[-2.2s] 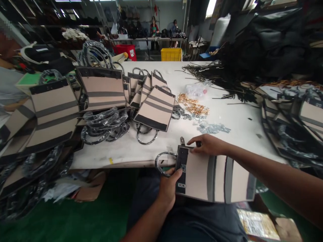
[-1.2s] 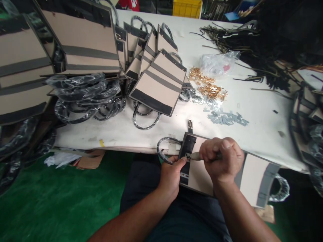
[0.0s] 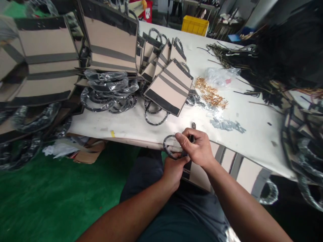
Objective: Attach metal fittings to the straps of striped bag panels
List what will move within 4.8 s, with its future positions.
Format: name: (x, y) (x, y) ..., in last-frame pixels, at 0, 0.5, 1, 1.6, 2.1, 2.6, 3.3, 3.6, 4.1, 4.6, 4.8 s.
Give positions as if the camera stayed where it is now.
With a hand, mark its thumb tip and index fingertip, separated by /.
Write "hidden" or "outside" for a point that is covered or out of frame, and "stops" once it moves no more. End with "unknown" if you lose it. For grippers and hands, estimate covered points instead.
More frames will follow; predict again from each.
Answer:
striped beige bag panel: (225, 169) (219, 171) (226, 175) (229, 173) (227, 171) (224, 170) (223, 169) (224, 170) (224, 172) (224, 176) (223, 177)
slim metal hand tool: (191, 140) (209, 151) (207, 147) (203, 148) (199, 148) (196, 149) (247, 127) (247, 128) (240, 125) (205, 134) (205, 134)
small silver metal plate: hidden hidden hidden hidden hidden hidden hidden hidden (229, 125) (195, 139) (194, 139)
left hand: (191, 157)/(189, 157) (192, 156)/(189, 156) (193, 156)/(190, 156) (192, 154)/(198, 139) (188, 150)/(194, 135) (188, 149)/(195, 137) (187, 150)/(193, 135) (189, 153)/(194, 136) (191, 155)/(195, 137) stops
right hand: (176, 132)/(186, 145) (214, 143)/(215, 157) (202, 143)/(200, 139) (201, 144)/(199, 139) (200, 146)/(197, 142) (196, 149)/(194, 139) (242, 127)/(239, 126) (241, 128)/(238, 129) (233, 125)/(229, 126) (198, 140)/(195, 139) (199, 140)/(195, 139)

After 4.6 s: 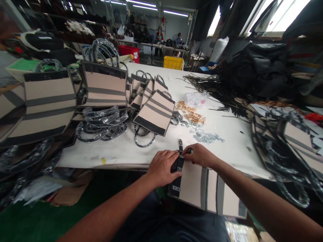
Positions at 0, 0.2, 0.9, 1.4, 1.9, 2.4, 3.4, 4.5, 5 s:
slim metal hand tool: (190, 151) (190, 151) (190, 150) (188, 151) (189, 151) (189, 155) (195, 146) (192, 143) (191, 140)
left hand: (181, 173)/(181, 154) (181, 172)/(181, 154) (180, 168)/(181, 153) (180, 168)/(181, 153) (181, 159)/(181, 156) (180, 156)/(184, 154) (180, 155)/(183, 154) (183, 152)/(175, 153) (181, 153)/(176, 153)
right hand: (184, 156)/(183, 157) (185, 156)/(182, 156) (186, 156)/(183, 156) (185, 156)/(182, 156) (185, 155)/(184, 157) (186, 157)/(184, 156) (189, 139)/(191, 150) (190, 134)/(192, 146) (184, 133)/(187, 145)

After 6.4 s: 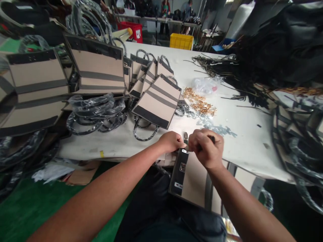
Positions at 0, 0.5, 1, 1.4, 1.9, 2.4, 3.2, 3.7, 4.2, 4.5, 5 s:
striped beige bag panel: (214, 184) (215, 183) (209, 179) (229, 188) (297, 217) outside stops
striped beige bag panel: (158, 101) (158, 101) (158, 101) (158, 101) (158, 101) (158, 101) hidden hidden (163, 191) (153, 214) (146, 210)
slim metal hand tool: (201, 143) (203, 142) (204, 146) (285, 183) outside outside (228, 145) (235, 173) (220, 193) (223, 197) (226, 202)
left hand: (185, 146)/(180, 149) (188, 146)/(180, 148) (191, 143)/(182, 146) (230, 160)/(223, 164) (251, 146)/(273, 131) (175, 121)/(178, 113) unknown
right hand: (195, 135)/(198, 149) (199, 136)/(201, 151) (196, 144)/(197, 148) (264, 195)/(257, 189) outside outside (219, 140)/(217, 145) (236, 135)/(214, 144) (208, 193)/(189, 172) outside/(183, 204) (223, 211)/(210, 174)

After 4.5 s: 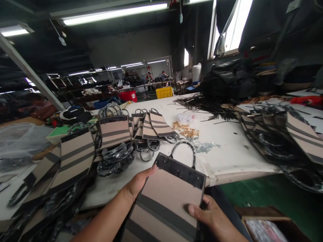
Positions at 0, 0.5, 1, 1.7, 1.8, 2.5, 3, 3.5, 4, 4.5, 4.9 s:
striped beige bag panel: (164, 212) (163, 213) (164, 209) (162, 204) (163, 201) (160, 197) (161, 192) (159, 190) (157, 197) (158, 199) (158, 203)
slim metal hand tool: (206, 187) (213, 192) (211, 189) (209, 184) (198, 179) (195, 179) (201, 167) (206, 158) (210, 150) (210, 147) (195, 151)
small silver metal plate: hidden hidden hidden hidden hidden hidden hidden hidden hidden (205, 149) (188, 154)
left hand: (155, 166)/(170, 178) (170, 173)/(175, 167) unknown
right hand: (191, 208)/(182, 200) (207, 195)/(201, 178) (198, 205)/(197, 217) (199, 181)/(196, 177) (193, 179)/(188, 172) (189, 178)/(184, 169) (188, 178)/(182, 168) (185, 176)/(182, 169) (204, 150)/(206, 151) (207, 150)/(208, 150) (191, 156)/(192, 157)

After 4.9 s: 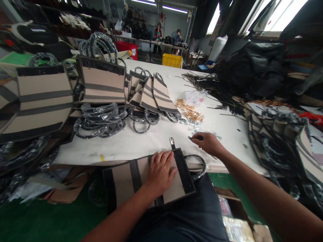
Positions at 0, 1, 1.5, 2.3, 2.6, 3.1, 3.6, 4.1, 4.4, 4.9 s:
slim metal hand tool: (199, 138) (183, 149) (182, 148) (181, 150) (180, 151) (181, 151) (181, 146) stops
small silver metal plate: (190, 138) (175, 155) stops
right hand: (193, 141)/(192, 142) (179, 154)/(177, 155) (178, 153)/(175, 154) (177, 154)/(174, 154) (177, 154)/(174, 154) (177, 155)/(177, 153) (175, 153)/(176, 149) (176, 152)/(177, 153) stops

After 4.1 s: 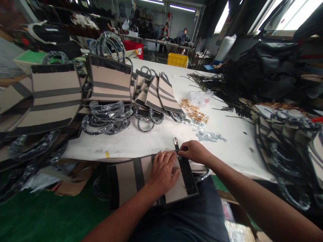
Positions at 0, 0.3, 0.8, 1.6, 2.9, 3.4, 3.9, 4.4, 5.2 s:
striped beige bag panel: (148, 181) (149, 181) (149, 182) (149, 181) (149, 178) (149, 175) (148, 168) (148, 164) (148, 174)
slim metal hand tool: (185, 149) (183, 148) (184, 147) (185, 151) (193, 137) (217, 142) (206, 125) (208, 121) (219, 128)
small silver metal plate: (179, 156) (179, 156) (179, 154) (179, 156) (185, 144) (209, 143) hidden hidden hidden
left hand: (178, 169)/(178, 154) (178, 170)/(179, 154) (178, 170)/(181, 158) (178, 169)/(179, 155) (178, 169)/(182, 157) (183, 183)/(182, 157) (168, 175)/(177, 158) (167, 169)/(179, 158) (181, 198)/(179, 158)
right hand: (180, 152)/(181, 153) (180, 152)/(180, 153) (180, 151)/(180, 152) (182, 156)/(178, 151) (187, 141)/(186, 143) (211, 142)/(210, 141) (203, 127)/(202, 124) (205, 123)/(204, 124) (209, 118)/(209, 118)

